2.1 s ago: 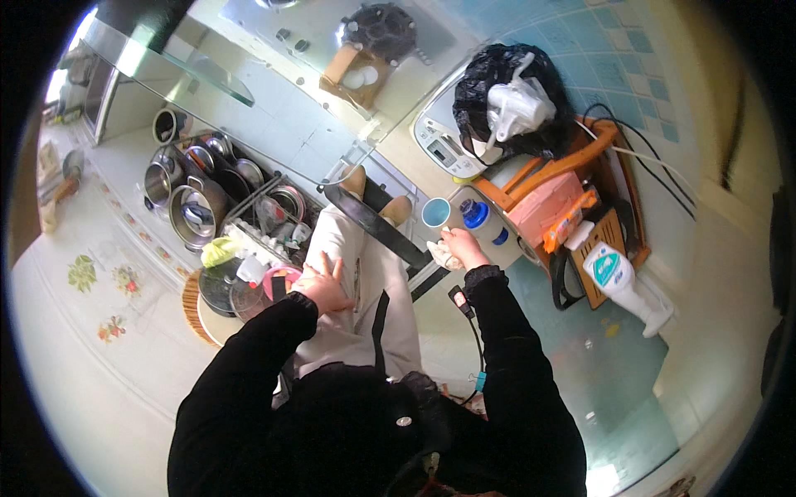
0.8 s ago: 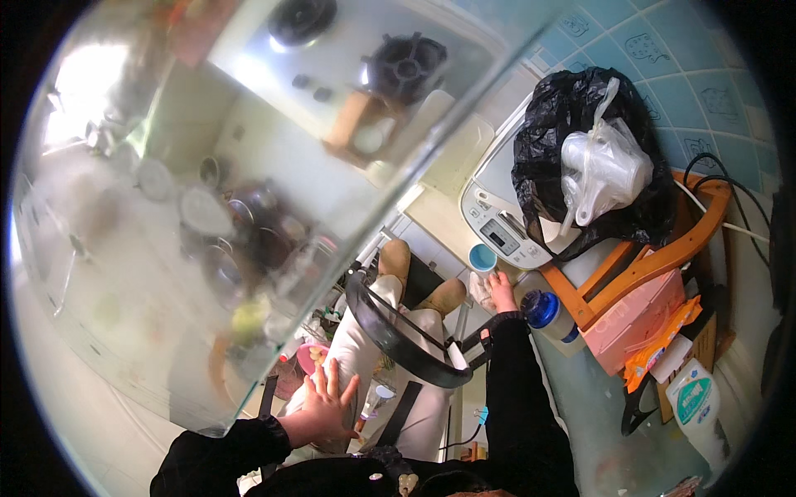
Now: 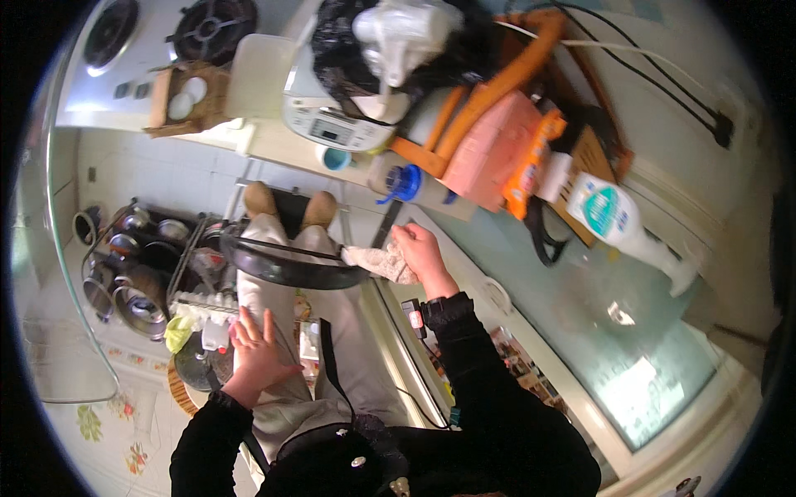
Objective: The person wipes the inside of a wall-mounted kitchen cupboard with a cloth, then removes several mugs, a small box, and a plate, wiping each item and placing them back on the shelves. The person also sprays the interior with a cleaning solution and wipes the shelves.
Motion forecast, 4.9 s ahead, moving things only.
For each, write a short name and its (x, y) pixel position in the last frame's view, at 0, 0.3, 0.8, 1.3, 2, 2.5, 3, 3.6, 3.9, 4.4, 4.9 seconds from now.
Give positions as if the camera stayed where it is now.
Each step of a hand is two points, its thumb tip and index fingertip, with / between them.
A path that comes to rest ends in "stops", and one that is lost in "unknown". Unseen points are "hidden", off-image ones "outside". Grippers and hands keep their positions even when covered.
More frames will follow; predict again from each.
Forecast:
beige cleaning cloth: (383, 261) (504, 298) (612, 253) (524, 425) hidden hidden hidden hidden hidden (573, 352) (591, 242)
white spray bottle with teal label: (614, 221) (614, 221) (614, 216) (567, 383) (488, 454) (435, 477) outside outside (538, 489) (584, 294) (590, 207)
left hand: (298, 369)/(262, 310) (298, 365)/(262, 301) (311, 346)/(294, 311) outside unknown
right hand: (391, 230)/(390, 234) (537, 277)/(554, 257) (650, 242)/(634, 244) (493, 442)/(516, 411) outside/(525, 484) outside outside unknown

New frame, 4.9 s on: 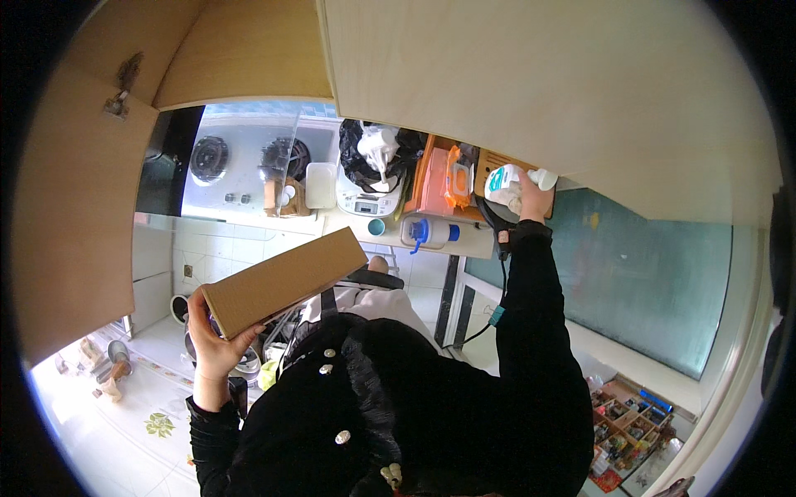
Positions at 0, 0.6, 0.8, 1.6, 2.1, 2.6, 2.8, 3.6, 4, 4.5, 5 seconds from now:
beige cleaning cloth: (514, 201) (482, 256) (436, 281) (265, 144) (246, 143) (327, 180) (326, 189) (307, 123) (294, 139) (254, 174) (288, 137)
white spray bottle with teal label: (511, 184) (467, 230) (399, 256) (240, 189) (234, 202) (300, 220) (304, 220) (276, 160) (270, 180) (251, 217) (280, 191)
flat brown cardboard box: (285, 281) (284, 279) (260, 286) (216, 313) (216, 320) (217, 313) (218, 310) (219, 308) (218, 309) (214, 323) (214, 325)
left hand: (261, 326)/(213, 287) (269, 322)/(221, 277) (241, 333)/(198, 281) (211, 361)/(175, 327) (210, 362)/(175, 331) (208, 355)/(174, 322) (207, 353)/(175, 318) (204, 353)/(172, 316) (205, 353)/(171, 319) (208, 366)/(172, 336) (210, 369)/(171, 340)
right hand: (519, 171)/(534, 173) (478, 225)/(492, 198) (424, 252)/(417, 194) (200, 91)/(214, 73) (191, 109)/(204, 93) (279, 132)/(298, 119) (285, 139)/(306, 130) (272, 63)/(297, 61) (255, 90)/(275, 79) (203, 155)/(217, 136) (240, 105)/(257, 91)

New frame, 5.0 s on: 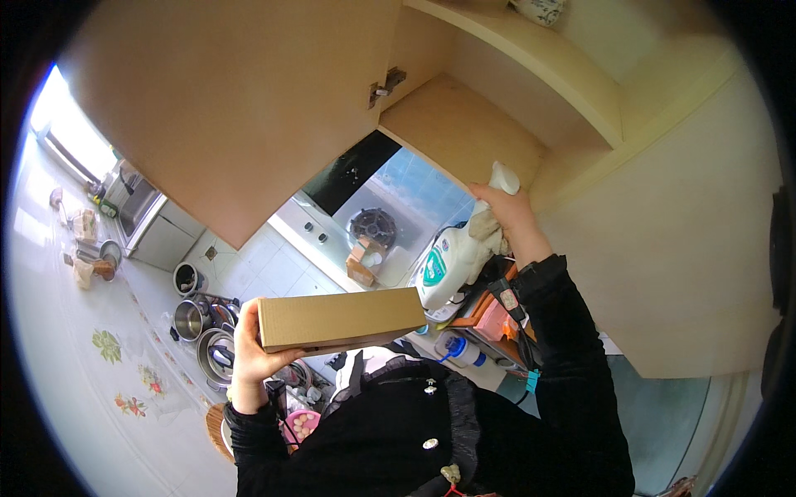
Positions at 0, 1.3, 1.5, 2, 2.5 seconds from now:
beige cleaning cloth: (485, 229) (506, 302) (525, 337) (539, 368) (562, 338)
white spray bottle with teal label: (455, 258) (491, 283) (513, 315) (542, 352) (554, 329)
flat brown cardboard box: (341, 319) (367, 322) (380, 324) (407, 339) (422, 344)
left hand: (304, 353)/(272, 303) (328, 350)/(298, 294) (336, 350)/(310, 287) (377, 354)/(357, 297) (400, 360)/(373, 307)
right hand: (471, 186)/(480, 185) (494, 263)/(510, 237) (518, 302)/(532, 295) (565, 348)/(566, 355) (577, 321)/(583, 319)

